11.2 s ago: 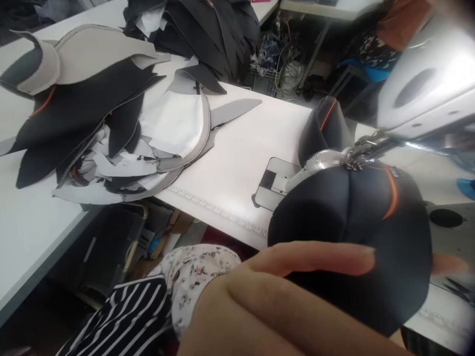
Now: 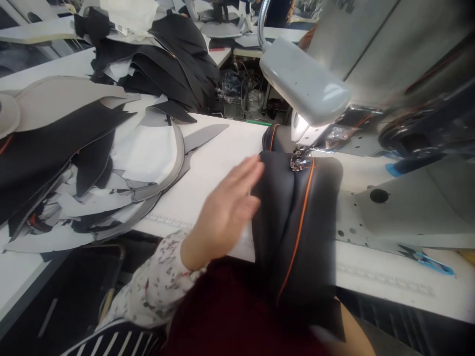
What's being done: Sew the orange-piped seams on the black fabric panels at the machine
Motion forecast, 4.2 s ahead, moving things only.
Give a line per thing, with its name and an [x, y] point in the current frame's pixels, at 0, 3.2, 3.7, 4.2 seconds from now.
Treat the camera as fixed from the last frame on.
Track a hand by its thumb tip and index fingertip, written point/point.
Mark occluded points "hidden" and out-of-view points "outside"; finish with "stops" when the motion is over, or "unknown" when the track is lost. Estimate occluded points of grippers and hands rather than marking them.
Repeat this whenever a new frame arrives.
black fabric panel with orange piping: hidden [303, 189] [300, 181] [304, 179]
left hand: [260, 203]/[266, 175] [305, 228]/[297, 192] [284, 201]/[293, 201] [290, 196]/[295, 195]

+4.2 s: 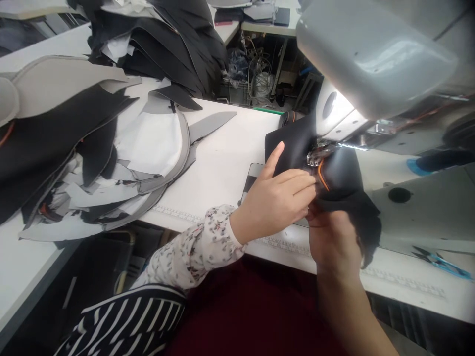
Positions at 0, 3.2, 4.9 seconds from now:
black fabric panel with orange piping: [327, 178] [290, 130] [290, 130]
black fabric panel with orange piping: [151, 146] [69, 143] outside
left hand: [307, 196]/[312, 195] [153, 158]/[157, 151] [332, 274]/[333, 309]
right hand: [329, 204]/[316, 195] [257, 227]/[261, 222] unknown

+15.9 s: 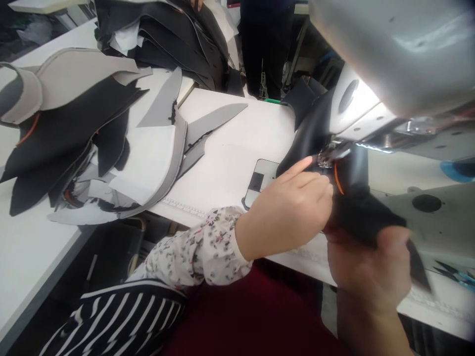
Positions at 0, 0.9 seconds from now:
black fabric panel with orange piping: [345, 183] [333, 162]
left hand: [322, 199]/[321, 202] [305, 201]/[312, 179]
right hand: [387, 215]/[337, 229] [368, 180]/[355, 188]

